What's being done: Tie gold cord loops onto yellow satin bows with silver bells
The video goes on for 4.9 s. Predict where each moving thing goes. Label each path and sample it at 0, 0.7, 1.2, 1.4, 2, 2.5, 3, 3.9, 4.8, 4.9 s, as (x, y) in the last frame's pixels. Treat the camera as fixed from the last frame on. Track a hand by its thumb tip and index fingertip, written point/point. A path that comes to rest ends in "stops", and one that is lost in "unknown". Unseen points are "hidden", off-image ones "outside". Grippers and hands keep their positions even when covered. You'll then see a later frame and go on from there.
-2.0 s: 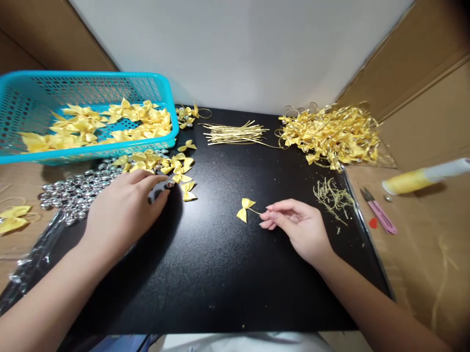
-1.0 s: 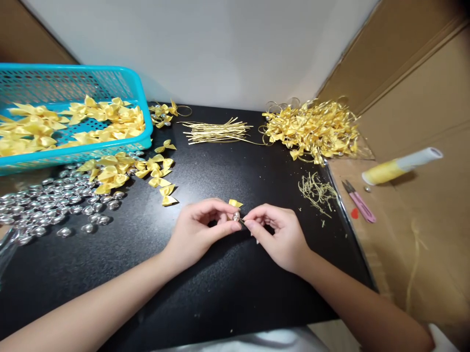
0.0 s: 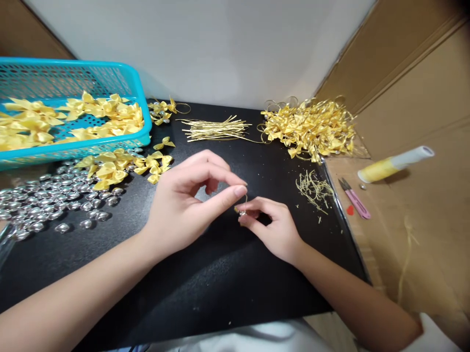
yellow satin bow: (239, 209) (248, 216) (239, 200) (239, 203) (247, 203) (246, 210) (243, 207) (243, 198) (239, 202) (240, 201)
small silver bell: (242, 213) (240, 213) (234, 201) (234, 201) (245, 211) (244, 213) (244, 200) hidden (244, 210) (244, 208)
gold threading cord: (246, 198) (242, 193) (251, 203) (252, 202) (260, 201) (264, 196) (263, 195) (253, 204) (257, 213) (259, 211)
left hand: (243, 188)/(243, 191) (242, 176)/(242, 179) (260, 205)/(261, 190) (243, 218)/(246, 195) (240, 213)/(250, 206) (237, 210)/(236, 215) (240, 205)/(244, 207) (241, 202)/(246, 197) (244, 211)/(247, 197) (245, 211)/(242, 188)
right hand: (238, 216)/(235, 214) (236, 219)/(234, 212) (254, 204)/(251, 208) (260, 198)/(257, 198) (277, 190)/(276, 187) (287, 179)/(288, 178) (282, 178)/(281, 177) (264, 206)/(252, 207) (266, 212)/(259, 204) (271, 209)/(265, 200)

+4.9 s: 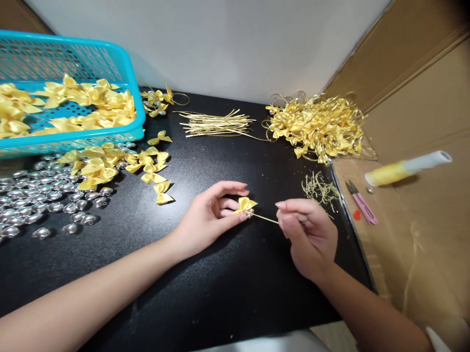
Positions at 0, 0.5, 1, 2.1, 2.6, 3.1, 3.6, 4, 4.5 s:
gold threading cord: (267, 219) (253, 214) stops
left hand: (250, 217)/(246, 191) (248, 213)/(247, 208) (249, 215)/(249, 207) (247, 214)/(250, 209) (246, 211)/(234, 215) (245, 212)/(232, 217) (244, 213)/(230, 219) (248, 214)/(246, 196) (247, 212)/(251, 207)
right hand: (279, 216)/(275, 208) (262, 216)/(257, 223) (260, 214)/(258, 226) stops

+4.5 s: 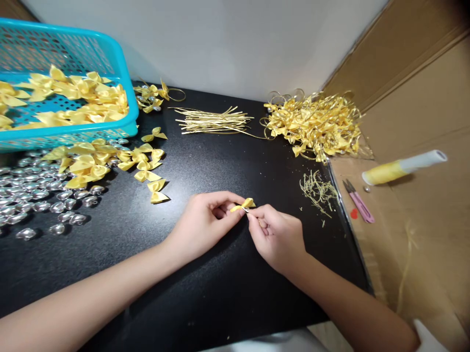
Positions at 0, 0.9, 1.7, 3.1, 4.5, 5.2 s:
gold threading cord: (248, 211) (247, 211) (248, 211) (245, 208) (267, 196) (267, 195)
left hand: (245, 211)/(248, 206) (244, 211)/(248, 208) (242, 211)/(249, 207) (241, 209)/(237, 208) (241, 207)/(242, 211) (246, 213)/(249, 214)
right hand: (254, 214)/(252, 226) (254, 215)/(252, 226) (254, 215)/(252, 228) (242, 224)/(238, 217) (288, 185)/(289, 187) (293, 178)/(293, 173)

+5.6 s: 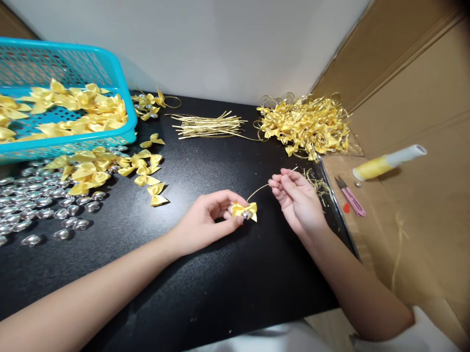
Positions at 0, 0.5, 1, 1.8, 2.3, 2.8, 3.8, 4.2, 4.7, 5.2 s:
yellow satin bow: (245, 210) (239, 225) (244, 223) (243, 222) (243, 221) (245, 223) (248, 227) (248, 221) (248, 219) (239, 225)
small silver bell: (247, 214) hidden hidden hidden hidden hidden hidden hidden hidden (245, 226)
gold threading cord: (259, 189) (256, 202) (258, 201) (251, 194) (228, 195) (232, 200) (241, 200) (236, 194) (240, 189) (241, 192)
gold loop cord: (249, 139) (249, 139) (249, 139) (249, 139) (249, 139) (249, 139) (249, 139) (249, 139) (242, 137) (227, 134)
left hand: (247, 221)/(249, 212) (248, 231)/(238, 229) (252, 231)/(249, 227) (234, 220)/(236, 226) (231, 225)/(237, 219) (230, 231)/(239, 222) (245, 238)/(252, 234) (244, 237)/(253, 227) (244, 238)/(253, 225) (219, 193)/(222, 177)
right hand: (280, 177)/(282, 173) (279, 179)/(279, 175) (276, 178)/(276, 176) (257, 174)/(259, 176) (229, 176)/(219, 173) (228, 189)/(207, 185) (247, 208)/(238, 186) (245, 194)/(228, 184) (242, 141)/(245, 140) (241, 142)/(242, 144)

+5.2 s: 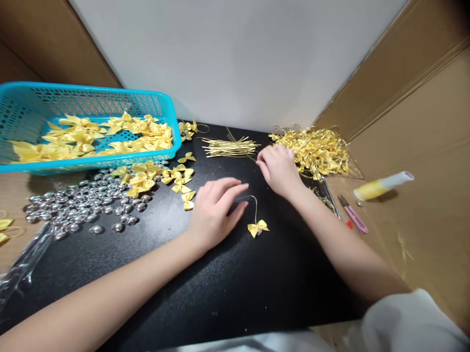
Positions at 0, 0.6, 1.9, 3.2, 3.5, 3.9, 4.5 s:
gold loop cord: (246, 154) (249, 198) (256, 208) (252, 218) (251, 218) (253, 219) (257, 220)
left hand: (242, 201)/(246, 188) (240, 195)/(231, 203) (249, 205)/(250, 202) (257, 216)/(258, 218) (254, 213)/(254, 217) (254, 216)/(254, 220) (256, 220)/(255, 223)
right hand: (258, 161)/(258, 163) (264, 199)/(264, 205) (263, 210)/(264, 212) (261, 212)/(267, 211) (257, 217)/(267, 213) (261, 214)/(258, 222) (263, 219)/(268, 232)

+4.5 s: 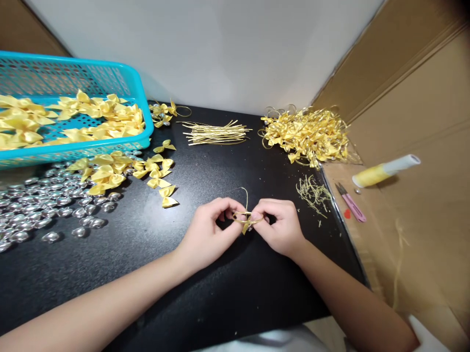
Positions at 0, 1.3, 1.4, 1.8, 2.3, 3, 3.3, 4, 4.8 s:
yellow satin bow: (247, 226) (245, 216) (245, 216) (245, 209) (245, 209) (246, 210) (247, 208) (241, 210) (242, 214)
gold loop cord: (246, 217) (243, 225) (244, 225) (246, 223) (245, 223) (247, 222) (246, 220) (241, 207) (242, 207)
left hand: (245, 217)/(244, 220) (242, 222)/(239, 222) (242, 220)/(239, 222) (251, 218)/(248, 209) (249, 216)/(249, 216) (251, 217)/(248, 215) (250, 216)/(245, 217) (244, 216)/(236, 209) (246, 218)/(241, 213)
right hand: (253, 215)/(258, 230) (247, 220)/(254, 228) (246, 219)/(254, 228) (250, 211)/(253, 224) (248, 212)/(250, 223) (249, 210)/(252, 224) (249, 210)/(251, 223) (252, 208)/(241, 200) (249, 208)/(247, 212)

